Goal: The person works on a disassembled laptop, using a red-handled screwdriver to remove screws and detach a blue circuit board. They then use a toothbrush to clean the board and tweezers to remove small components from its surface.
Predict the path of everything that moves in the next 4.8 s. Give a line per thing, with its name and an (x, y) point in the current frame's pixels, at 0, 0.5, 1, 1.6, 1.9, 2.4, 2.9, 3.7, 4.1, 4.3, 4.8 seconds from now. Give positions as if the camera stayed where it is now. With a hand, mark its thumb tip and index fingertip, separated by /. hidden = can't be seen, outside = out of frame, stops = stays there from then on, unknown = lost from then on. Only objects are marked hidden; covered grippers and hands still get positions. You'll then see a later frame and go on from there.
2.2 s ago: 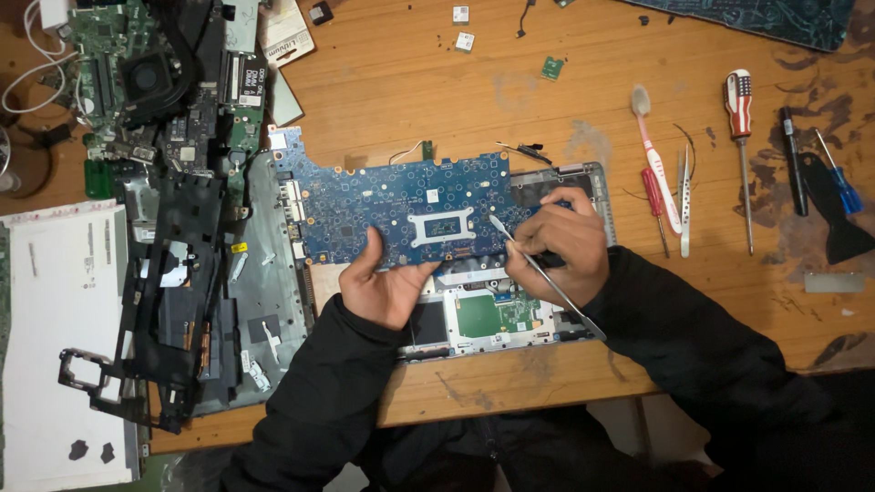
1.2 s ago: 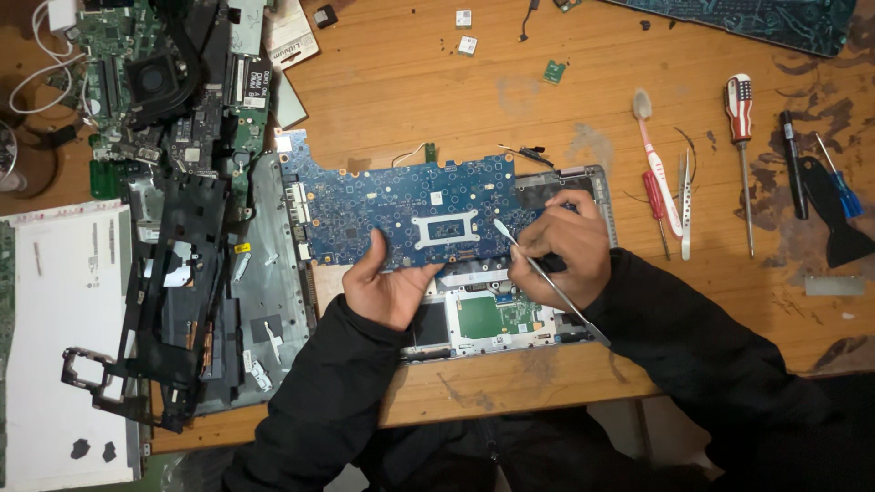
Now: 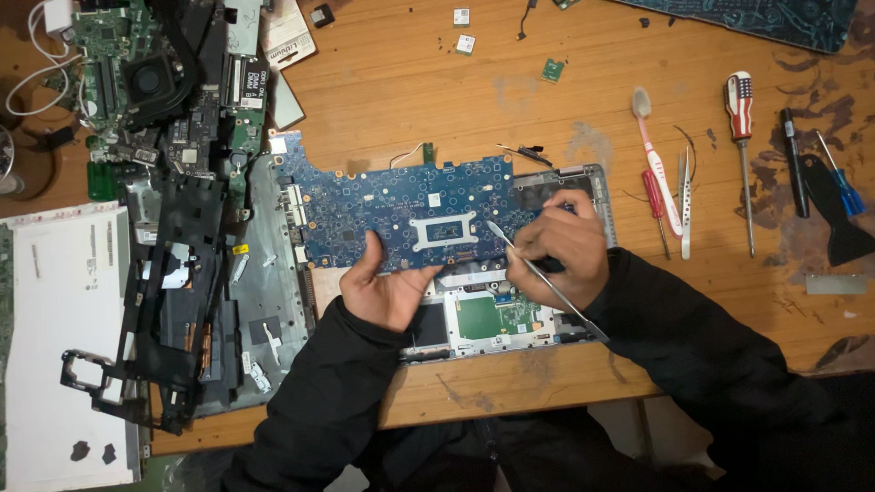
thin metal spudger: (548, 282) (552, 282) (550, 281) (560, 271) (564, 262) (720, 122) (748, 94) (755, 89) (766, 88) (779, 84) (815, 81)
right hand: (513, 253)/(533, 263) (517, 252)/(535, 256) (514, 251)/(534, 261) (523, 241)/(539, 244) (531, 235)/(549, 233) (691, 101)/(697, 88) (754, 80)/(729, 72) (769, 81)/(736, 78) (782, 89)/(742, 88) (778, 91)/(735, 98) (781, 96)/(737, 93)

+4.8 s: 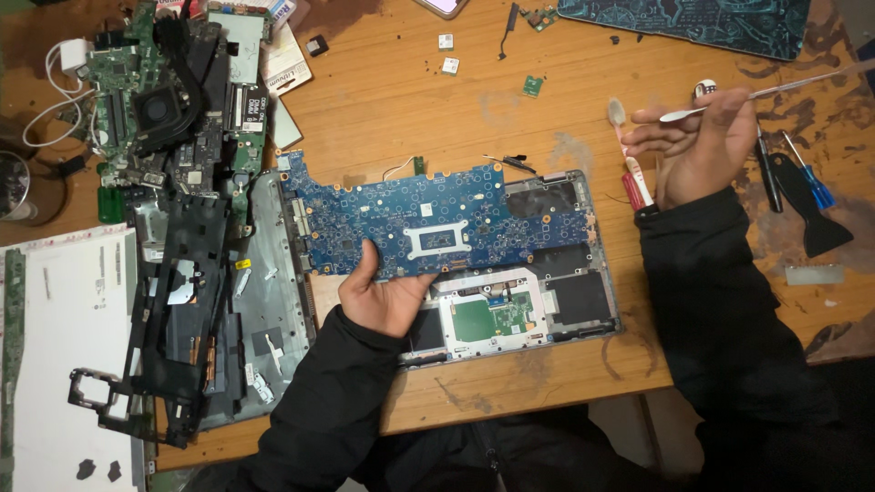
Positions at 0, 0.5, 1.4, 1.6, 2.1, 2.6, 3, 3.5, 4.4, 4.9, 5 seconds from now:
thin metal spudger: (768, 92) (764, 96) (757, 94) (761, 90) (752, 86) (720, 84) (734, 90) (789, 97) (701, 151) (610, 227) (595, 238)
right hand: (739, 106)/(702, 105) (724, 97)/(705, 97) (727, 104)/(692, 105) (730, 100)/(697, 105) (703, 92)/(690, 107) (662, 107)/(671, 103) (680, 92)/(676, 98) (757, 83)/(739, 90) (653, 141)/(641, 148) (547, 224)/(537, 222) (533, 233)/(525, 226)

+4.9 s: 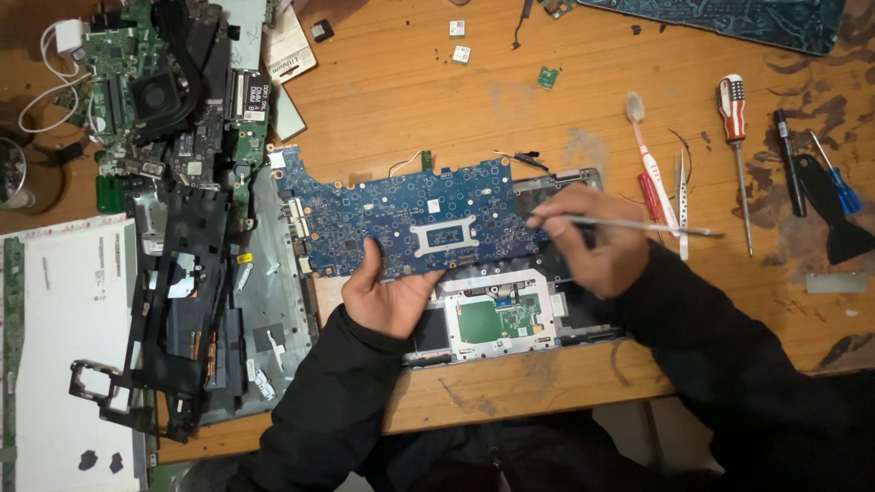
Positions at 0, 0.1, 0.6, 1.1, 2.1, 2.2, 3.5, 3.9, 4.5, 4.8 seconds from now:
blue laptop motherboard: (439, 221) (439, 220) (440, 222) (442, 223) (444, 227) (444, 226) (454, 235) stops
thin metal spudger: (622, 224) (605, 235) (584, 254) (584, 264) (577, 285) (576, 290) (557, 303) (553, 299) stops
left hand: (366, 237)/(410, 203) (367, 237)/(410, 203) (369, 239)/(410, 207) (342, 248)/(398, 204) (407, 270)/(434, 244) (414, 270)/(445, 254) (422, 277)/(451, 271) (424, 280)/(457, 267) stops
right hand: (556, 219)/(546, 217) (541, 228)/(533, 221) (517, 241)/(519, 234) (523, 242)/(527, 238) (530, 241)/(552, 245) (528, 244)/(553, 248) (520, 252)/(537, 260) (521, 251)/(535, 259) (512, 252)/(528, 257) (512, 252)/(528, 254)

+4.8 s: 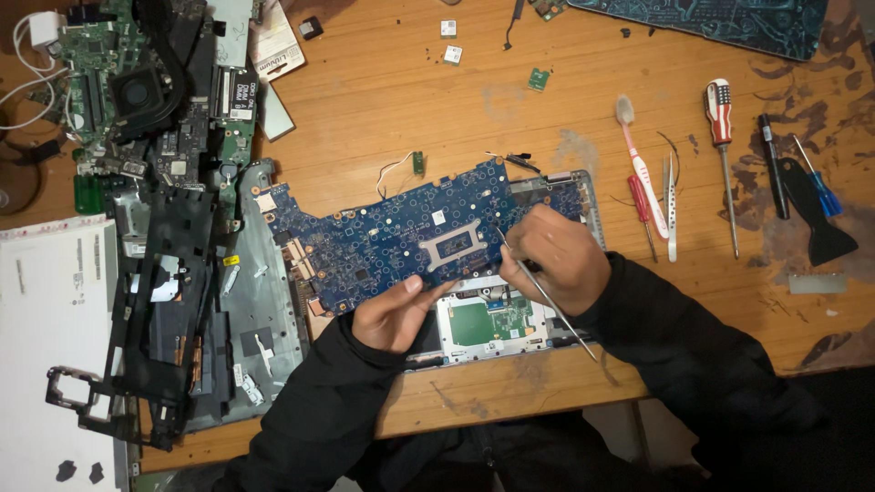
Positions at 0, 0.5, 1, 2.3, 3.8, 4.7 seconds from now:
left hand: (415, 279)/(451, 266) (416, 277)/(448, 259) stops

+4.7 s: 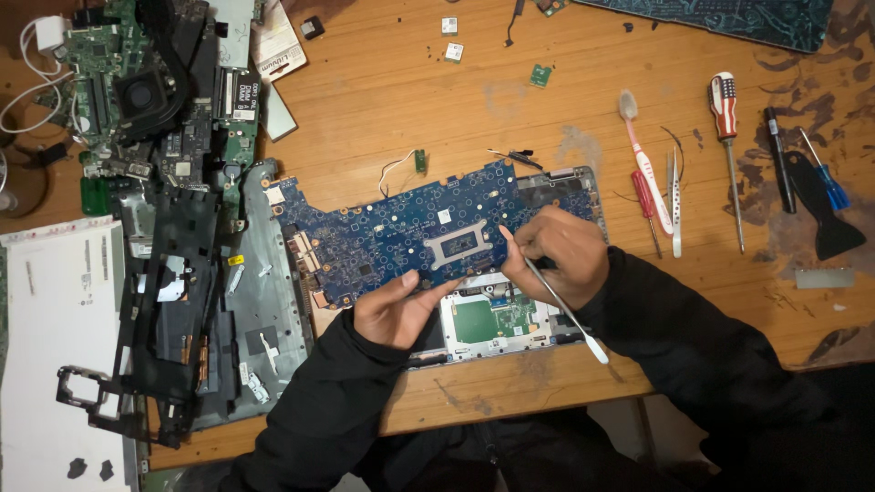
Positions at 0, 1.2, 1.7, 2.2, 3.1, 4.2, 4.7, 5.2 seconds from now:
thin metal spudger: (554, 295) (591, 269) (690, 185) (701, 176) (704, 169) (725, 158) (698, 159) (674, 122)
left hand: (413, 273)/(451, 251) (397, 264)/(435, 237) (392, 261)/(425, 228) (381, 256)/(427, 226) stops
right hand: (508, 239)/(536, 253) (540, 236)/(560, 231) (654, 146)/(665, 153) (650, 138)/(675, 138) (644, 136)/(669, 74) (740, 102)/(655, 118) (638, 120)/(628, 114) (634, 126)/(630, 120)

